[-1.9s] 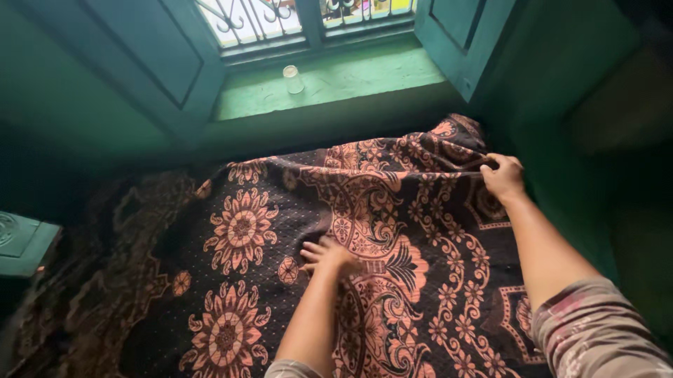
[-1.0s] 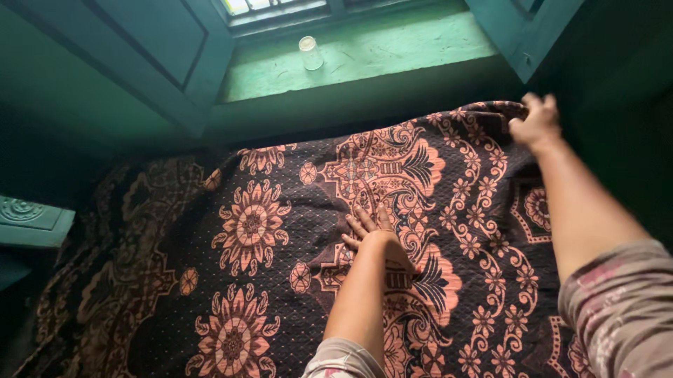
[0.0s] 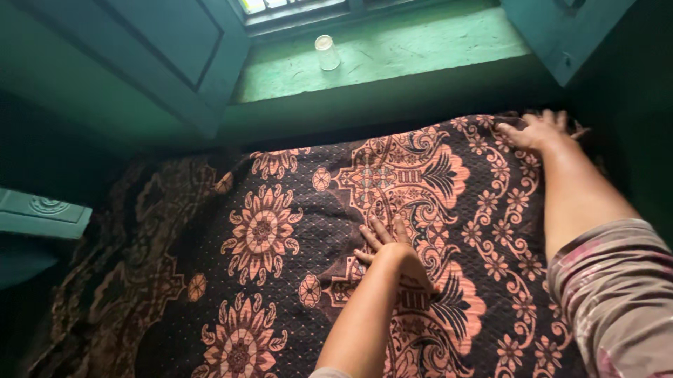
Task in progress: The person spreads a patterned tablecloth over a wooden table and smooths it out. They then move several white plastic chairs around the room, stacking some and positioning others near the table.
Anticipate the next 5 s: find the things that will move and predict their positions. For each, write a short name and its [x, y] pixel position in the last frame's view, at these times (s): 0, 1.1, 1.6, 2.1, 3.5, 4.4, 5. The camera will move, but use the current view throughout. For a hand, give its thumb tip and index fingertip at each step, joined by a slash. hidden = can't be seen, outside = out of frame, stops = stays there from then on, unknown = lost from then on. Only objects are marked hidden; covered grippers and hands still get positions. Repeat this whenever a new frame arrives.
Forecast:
black and pink patterned tablecloth: [310, 252] [312, 251] [310, 252] [311, 268] outside outside [257, 359]
left hand: [409, 246]/[395, 216] [419, 253]/[394, 204] [411, 239]/[393, 200] [437, 291]/[405, 234] outside outside/[155, 343] [149, 275]/[132, 252]
right hand: [496, 128]/[526, 112] [563, 129]/[580, 135] [499, 145]/[528, 122] [513, 224]/[561, 199] outside outside outside/[276, 377]

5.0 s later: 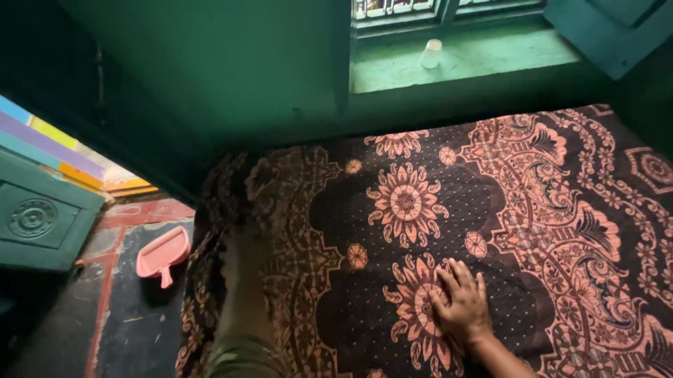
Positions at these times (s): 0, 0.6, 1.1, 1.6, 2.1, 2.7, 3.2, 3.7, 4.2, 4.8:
black and pink patterned tablecloth: [415, 262] [410, 238] [406, 234] [405, 235] [410, 238] [448, 253] [492, 290] [541, 364] outside outside
left hand: [266, 234]/[245, 216] [234, 205]/[213, 187] [226, 190]/[206, 173] [243, 183]/[224, 166] [308, 228]/[286, 209] [429, 303]/[410, 273] [404, 343]/[375, 319] outside/[455, 367] outside outside
right hand: [431, 293]/[440, 268] [433, 282]/[440, 258] [438, 283]/[444, 258] [438, 283]/[444, 257] [439, 288]/[444, 262] [425, 287]/[436, 252] [652, 314]/outside outside/[661, 352] outside outside

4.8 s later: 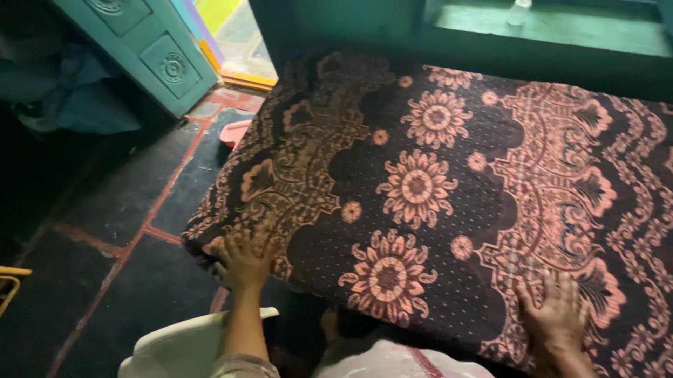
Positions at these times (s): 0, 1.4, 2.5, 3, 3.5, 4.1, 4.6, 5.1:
black and pink patterned tablecloth: [421, 191] [435, 224] [435, 224] [440, 217] [457, 217] stops
white plastic chair: [184, 352] [184, 352] [184, 352] [184, 352] outside outside outside outside
left hand: [274, 245]/[245, 231] [347, 290]/[338, 246] [353, 309]/[334, 279] outside/[259, 363] outside outside outside outside
right hand: [519, 288]/[550, 269] [394, 286]/[410, 254] [396, 288]/[411, 256] [406, 296]/[417, 266] outside outside outside outside

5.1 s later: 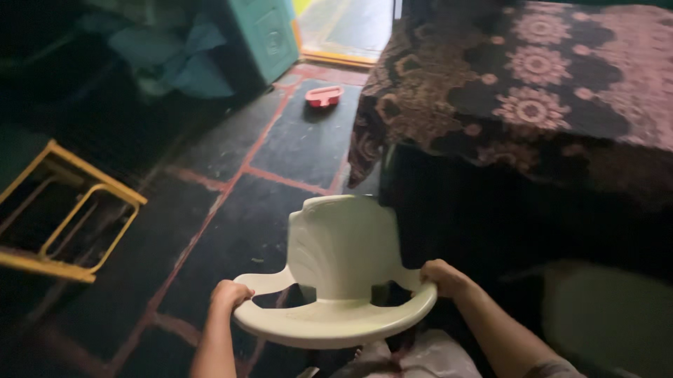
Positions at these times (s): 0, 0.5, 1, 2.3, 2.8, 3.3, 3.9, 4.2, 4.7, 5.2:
white plastic chair: [339, 289] [386, 298] [405, 290] [404, 270] [408, 269] [411, 283] [410, 276] [421, 264] [396, 218] [400, 231]
beige plastic chair: [615, 320] [615, 320] [615, 320] [651, 339] [618, 306] stops
left hand: [253, 294]/[239, 296] [313, 267]/[301, 266] [378, 254]/[360, 235] [470, 336]/[478, 316] [403, 280]/[397, 252] [349, 274]/[354, 274] [351, 264]/[354, 264] [360, 235]/[357, 227] [314, 238]/[335, 222] [290, 306]/[317, 279]
right hand: [417, 277]/[416, 280] [487, 310]/[483, 311] [538, 308]/[551, 301] [598, 323]/[604, 334] [447, 301]/[440, 284] [454, 283]/[462, 285] [489, 277]/[513, 270] [451, 291]/[474, 290] [322, 315]/[339, 320] outside

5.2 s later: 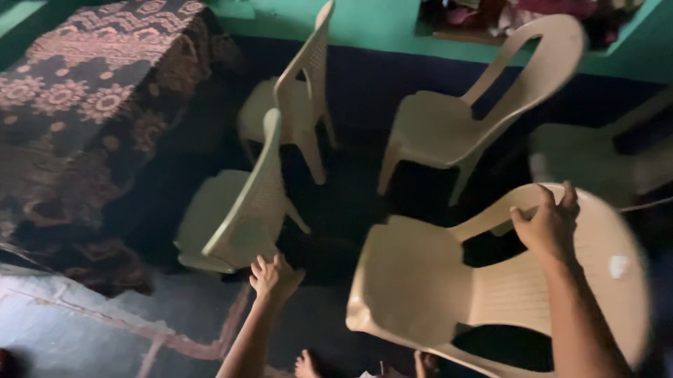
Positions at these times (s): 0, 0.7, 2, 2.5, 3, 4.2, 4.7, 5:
beige plastic chair with sticker: [473, 289] [509, 289] [548, 259] [542, 232] [537, 194] [532, 215] [535, 219] [538, 220]
left hand: [303, 273]/[280, 251] [464, 344]/[439, 323] [604, 275]/[566, 230] [596, 251]/[564, 229] [580, 193]/[570, 181] [547, 186]/[532, 194] [553, 184]/[533, 199] [553, 182]/[533, 197]
right hand: [511, 211]/[534, 186] [588, 228]/[588, 223] [550, 224]/[542, 193] [602, 232]/[563, 210] [581, 86]/[573, 57] [537, 106]/[539, 110] [531, 113]/[534, 114] [538, 113]/[536, 112]

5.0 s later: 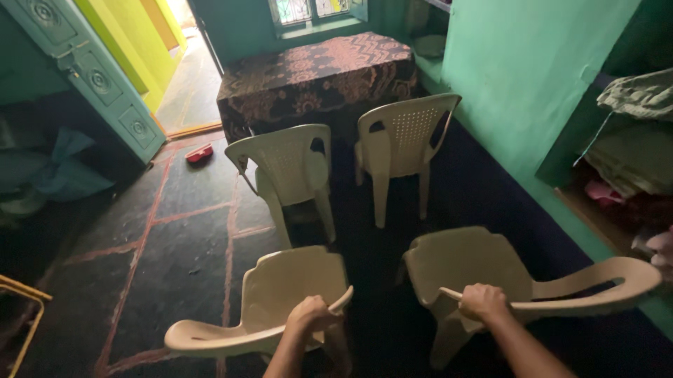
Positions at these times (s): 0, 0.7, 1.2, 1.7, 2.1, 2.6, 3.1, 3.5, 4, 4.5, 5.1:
beige plastic chair with sticker: [286, 310] [268, 303] [286, 309] [287, 307] [238, 301] [155, 284] [91, 284] [74, 272] [40, 257] [11, 246] outside
beige plastic chair: [489, 286] [480, 263] [480, 263] [480, 263] [480, 263] [480, 263] hidden hidden hidden hidden hidden
left hand: [341, 318]/[327, 313] [285, 305]/[264, 293] [225, 326]/[224, 336] [230, 327]/[233, 323] [169, 299]/[176, 300] [85, 283]/[93, 284] [20, 292]/[27, 290] outside outside outside outside
right hand: [464, 300]/[472, 303] [370, 301]/[375, 271] [354, 300]/[363, 300] [382, 283]/[387, 286] [336, 284]/[339, 290] [256, 276]/[260, 280] [181, 277]/[181, 283] [151, 264]/[148, 268] [74, 271]/[70, 276] [12, 274]/[8, 277] outside

